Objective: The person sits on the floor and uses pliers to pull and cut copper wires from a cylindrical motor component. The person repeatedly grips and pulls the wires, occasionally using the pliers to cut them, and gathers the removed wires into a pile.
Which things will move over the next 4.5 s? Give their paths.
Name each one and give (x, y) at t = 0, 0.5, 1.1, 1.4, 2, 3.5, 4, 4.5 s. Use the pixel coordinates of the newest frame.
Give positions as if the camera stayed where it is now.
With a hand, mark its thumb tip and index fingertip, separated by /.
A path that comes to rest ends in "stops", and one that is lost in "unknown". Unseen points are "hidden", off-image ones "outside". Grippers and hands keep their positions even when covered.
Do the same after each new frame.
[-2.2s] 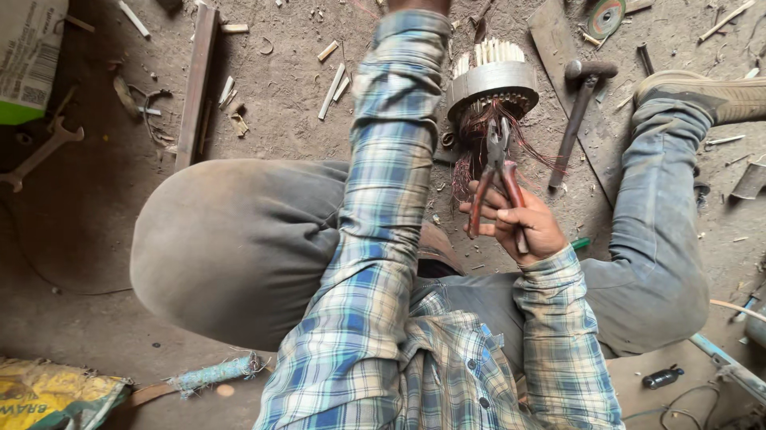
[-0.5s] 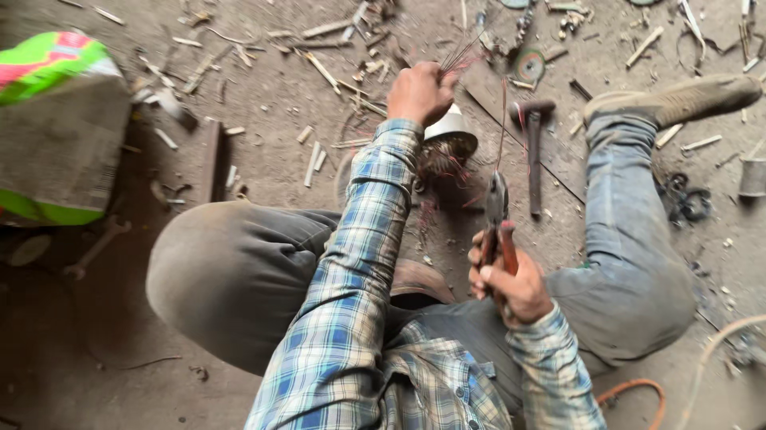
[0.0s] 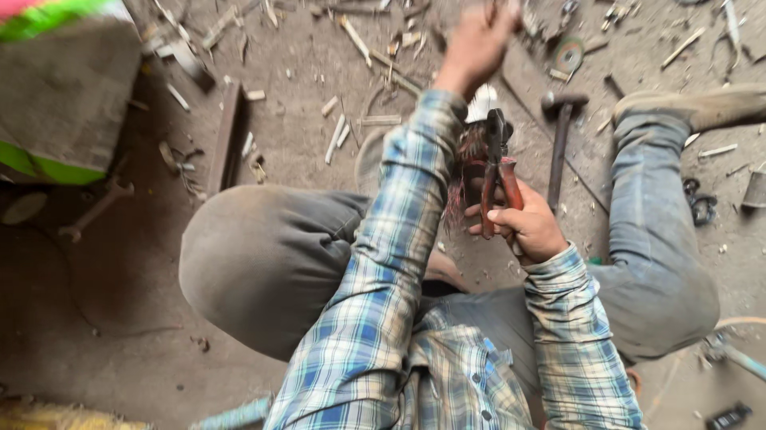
red-handled pliers: (497, 165) (486, 190) (490, 191) (484, 190) (534, 254) (539, 229) stops
cylindrical motor stator: (481, 119) (481, 119) (490, 133) (493, 134) (482, 126) (470, 122) (470, 127) (481, 121)
bunch of copper wires: (517, 24) (510, 62) (503, 98) (506, 96) (490, 47) hidden (506, 37) (487, 106)
right hand: (497, 215)/(484, 182) (494, 221)/(477, 196) (495, 205)/(474, 189) (475, 227)/(467, 222) (523, 304)/(514, 266) (463, 141)/(478, 145) (474, 150)/(482, 161) (484, 151)/(478, 156)

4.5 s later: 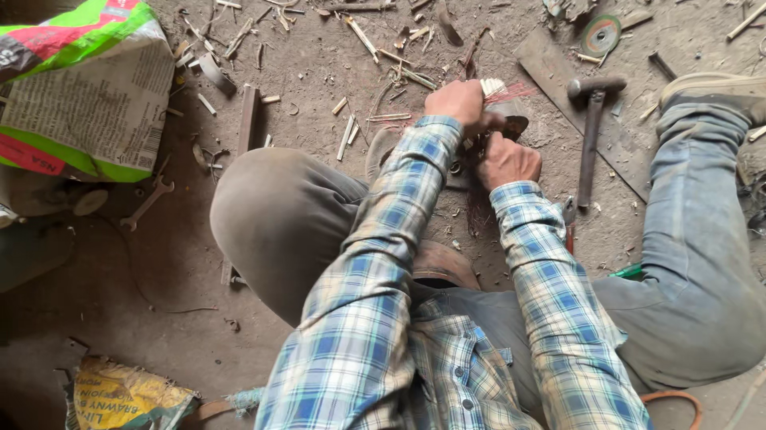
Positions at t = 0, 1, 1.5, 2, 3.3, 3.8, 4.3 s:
bunch of copper wires: (500, 98) hidden hidden hidden (535, 83) hidden hidden
left hand: (499, 123)/(470, 112) (506, 52)/(495, 59) unknown
right hand: (502, 146)/(496, 151) (672, 184)/(649, 197) (563, 105)/(558, 120) (687, 165)/(647, 184) (534, 154)/(525, 149) (626, 179)/(620, 176) (696, 281)/outside

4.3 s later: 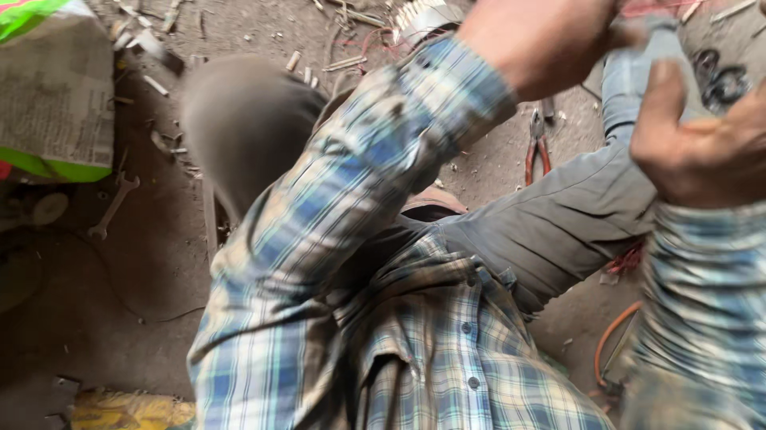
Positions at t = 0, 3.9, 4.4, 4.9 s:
right hand: (658, 86)/(730, 24) outside outside outside

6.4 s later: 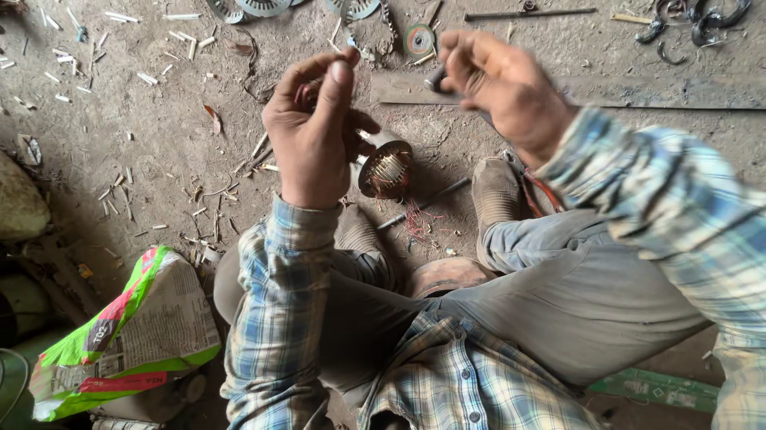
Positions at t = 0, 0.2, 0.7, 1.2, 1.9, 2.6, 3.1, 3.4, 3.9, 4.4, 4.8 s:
cylindrical motor stator: (383, 167) (383, 167) (383, 167) (383, 167) (383, 167) (383, 167) (383, 167) (383, 167) (383, 167) (383, 152) (388, 150)
bunch of copper wires: (311, 93) (368, 91) (428, 64) (463, 74) (510, 89) (750, 233) (686, 222) hidden hidden hidden hidden
left hand: (341, 77)/(348, 61) (393, 67)/(395, 42) (427, 83)/(415, 40) (405, 80)/outside (473, 35)/outside (252, 188)/(263, 188) (290, 187)/(289, 167) unknown
right hand: (451, 67)/(431, 45) (455, 44)/(404, 62) (451, 9)/(365, 29) (427, 19)/outside (562, 34)/(495, 23) outside (681, 232)/(698, 222) (645, 201)/(658, 179) (498, 191)/(492, 177) (395, 174)/(398, 170) (398, 178)/(409, 185)

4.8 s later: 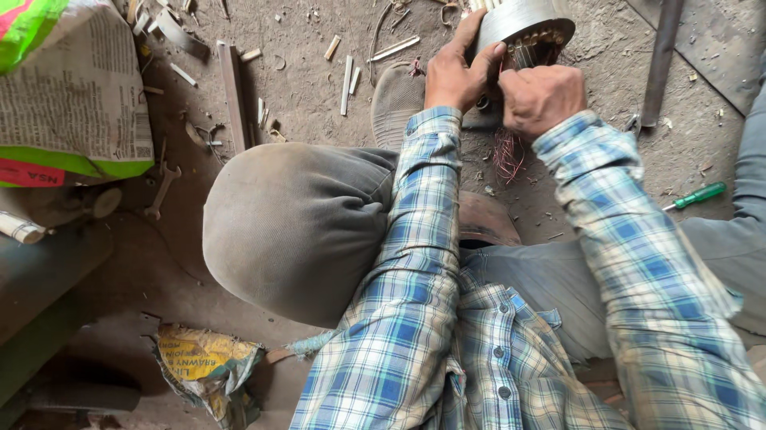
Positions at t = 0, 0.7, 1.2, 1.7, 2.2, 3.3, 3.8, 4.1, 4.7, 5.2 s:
red-handled pliers: (633, 129) (633, 129) (633, 129) (633, 129) (620, 155) (646, 115) (559, 102) (552, 95) (536, 115) (514, 128)
cylindrical motor stator: (524, 24) (533, 38) (532, 32) (529, 25) (527, 35) (543, 17) (538, 15) (537, 13) (548, 27) (538, 20)
left hand: (498, 48)/(480, 9) (509, 39)/(484, 13) (511, 38)/(488, 8) (506, 36)/(485, 0) (506, 37)/(483, 0) (531, 23)/outside (520, 17)/outside (517, 21)/outside outside outside
right hand: (511, 77)/(518, 95) (540, 73)/(527, 73) (524, 55)/(520, 61) (525, 59)/(523, 62) (622, 125)/(651, 127) (628, 157)/(623, 104) (564, 150)/(552, 101) (557, 147)/(553, 89) (526, 147)/(540, 127) (513, 164)/(522, 141)

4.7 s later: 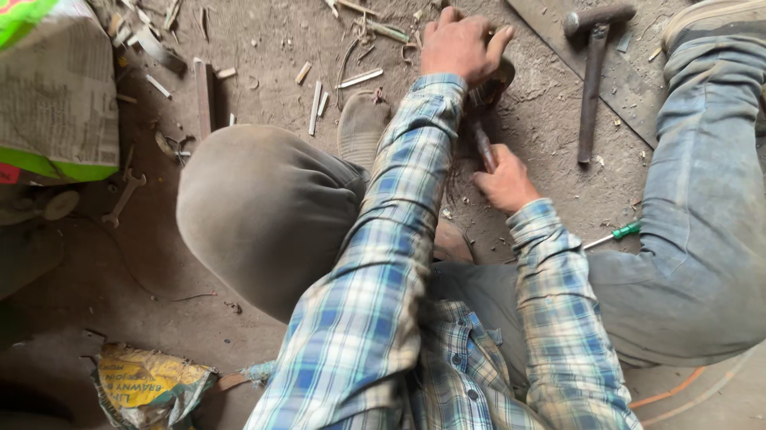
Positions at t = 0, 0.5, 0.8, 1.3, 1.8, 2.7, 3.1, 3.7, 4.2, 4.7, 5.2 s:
red-handled pliers: (482, 146) (476, 155) (481, 172) (500, 163) (498, 136) (488, 137) (496, 203) (528, 167) (499, 142) (499, 202) (516, 153)
left hand: (505, 32)/(487, 27) (486, 12)/(478, 13) (481, 6)/(473, 10) (491, 17)/(480, 23) (498, 22)/(484, 32) (496, 23)/(482, 37) outside/(458, 17) (498, 24)/(480, 46) (504, 31)/(486, 41) (479, 5)/(466, 27) (490, 16)/(478, 35)
right hand: (474, 174)/(487, 157) (462, 188)/(471, 169) (465, 209)/(476, 185) (502, 211)/(498, 162) (515, 183)/(509, 129) (501, 182)/(499, 129) (493, 244)/(499, 199) (535, 217)/(527, 162) (518, 186)/(512, 135) (508, 241)/(508, 211) (528, 209)/(527, 150)

